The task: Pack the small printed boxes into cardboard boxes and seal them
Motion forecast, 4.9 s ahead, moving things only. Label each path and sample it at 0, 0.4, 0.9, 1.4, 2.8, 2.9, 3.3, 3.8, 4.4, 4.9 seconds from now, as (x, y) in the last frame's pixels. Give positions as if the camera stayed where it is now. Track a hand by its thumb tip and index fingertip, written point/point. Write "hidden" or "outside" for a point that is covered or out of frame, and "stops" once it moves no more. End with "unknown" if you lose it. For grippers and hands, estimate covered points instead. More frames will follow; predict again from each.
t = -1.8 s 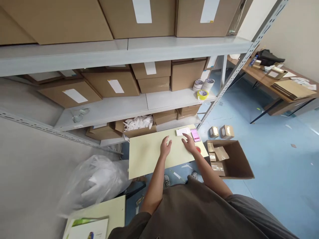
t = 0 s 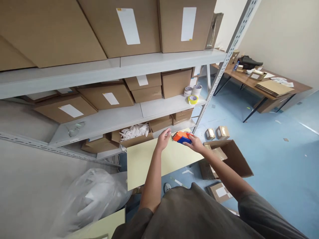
orange and blue tape dispenser: (182, 138) (175, 135) (174, 122) (169, 105) (174, 104) stops
left hand: (171, 133)/(171, 129) (163, 130)/(165, 131) (160, 125)/(148, 117) (157, 127)/(149, 121) (146, 169)/(140, 164) (142, 179)/(135, 174) outside outside outside outside
right hand: (184, 143)/(184, 138) (175, 140)/(176, 135) (175, 126)/(175, 124) (173, 106)/(170, 103) (159, 144)/(154, 141) (153, 152)/(148, 148) (119, 217)/(112, 213) outside outside outside

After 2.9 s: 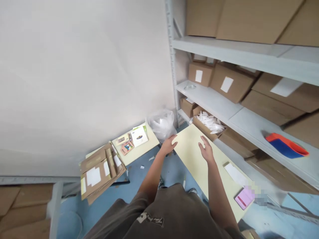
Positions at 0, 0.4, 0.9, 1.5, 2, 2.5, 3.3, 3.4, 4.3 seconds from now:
small pink printed box: (127, 147) (127, 147) (127, 147) (127, 147) (127, 150) (125, 148) (156, 126) (166, 128) (208, 130)
left hand: (176, 142)/(177, 136) (137, 141)/(137, 135) (107, 154)/(106, 150) (124, 150)/(122, 148) (122, 152)/(125, 154) unknown
right hand: (199, 143)/(199, 136) (155, 138)/(156, 133) (125, 138)/(125, 134) (134, 138)/(132, 135) (132, 154)/(131, 148) (128, 146)/(132, 142) (158, 133)/(163, 129) (168, 136)/(174, 133) (204, 137)/(210, 135)

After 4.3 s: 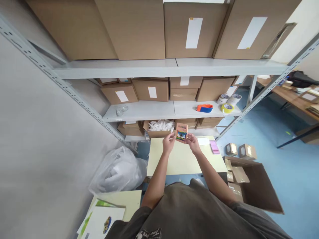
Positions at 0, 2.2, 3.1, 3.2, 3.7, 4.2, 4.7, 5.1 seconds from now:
small pink printed box: (181, 133) (176, 151) (155, 144) stops
left hand: (178, 136)/(175, 132) (173, 154)/(173, 152) (154, 146)/(153, 144) (154, 144)/(153, 143) (182, 136)/(180, 133) (203, 121)/(198, 117) (196, 126)/(188, 122) (186, 131)/(181, 126)
right hand: (184, 139)/(184, 134) (183, 152)/(182, 152) (159, 145)/(159, 143) (162, 144)/(162, 142) (193, 141)/(193, 139) (210, 121)/(209, 117) (203, 110)/(201, 106) (203, 114)/(203, 110)

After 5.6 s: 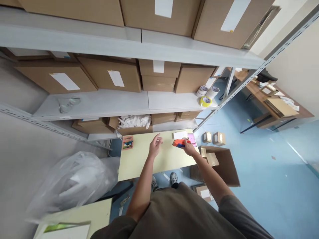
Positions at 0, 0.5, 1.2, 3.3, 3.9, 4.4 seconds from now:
orange and blue tape dispenser: (181, 143) (182, 147) (184, 149) stops
left hand: (161, 139)/(160, 134) (159, 149)/(158, 146) (150, 148)/(149, 145) unknown
right hand: (182, 147)/(182, 141) (183, 152)/(182, 148) (172, 148)/(171, 141) (96, 183)/(98, 175) (74, 188)/(73, 184) (96, 179)/(97, 174)

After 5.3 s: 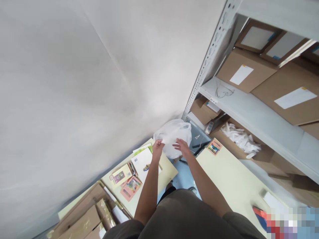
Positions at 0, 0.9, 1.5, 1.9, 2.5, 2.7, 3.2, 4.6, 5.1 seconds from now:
small pink printed box: (215, 147) (215, 147) (215, 147) (215, 147) (215, 147) (215, 147) (215, 147) (209, 142) (213, 160)
white foam wrapping sheet: (167, 141) (252, 179) (264, 199) (237, 184) (221, 181) (222, 178) (224, 182) (227, 180) (227, 180)
left hand: (164, 143)/(164, 142) (233, 165)/(234, 151) (237, 177)/(241, 171) (219, 160)/(211, 161) unknown
right hand: (177, 139)/(176, 141) (268, 195)/(265, 190) (290, 216)/(281, 214) (263, 211)/(256, 209) (237, 201)/(235, 206) (234, 201)/(231, 203) (237, 202)/(242, 199) (207, 150)/(211, 145) (214, 165)/(214, 167)

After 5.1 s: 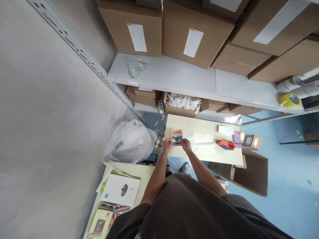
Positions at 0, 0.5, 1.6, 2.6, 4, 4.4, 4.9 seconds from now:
small pink printed box: (176, 137) (176, 140) (186, 138) (185, 141) (192, 140) (198, 143) (178, 130)
white foam wrapping sheet: (196, 141) hidden (196, 142) (192, 143) (190, 143) (196, 145) (177, 132)
right hand: (180, 140)/(180, 141) (179, 149)/(178, 143) (190, 141)/(188, 142) (189, 144)/(188, 142) (194, 146)/(192, 143) (201, 148)/(200, 146) (183, 134)/(182, 131)

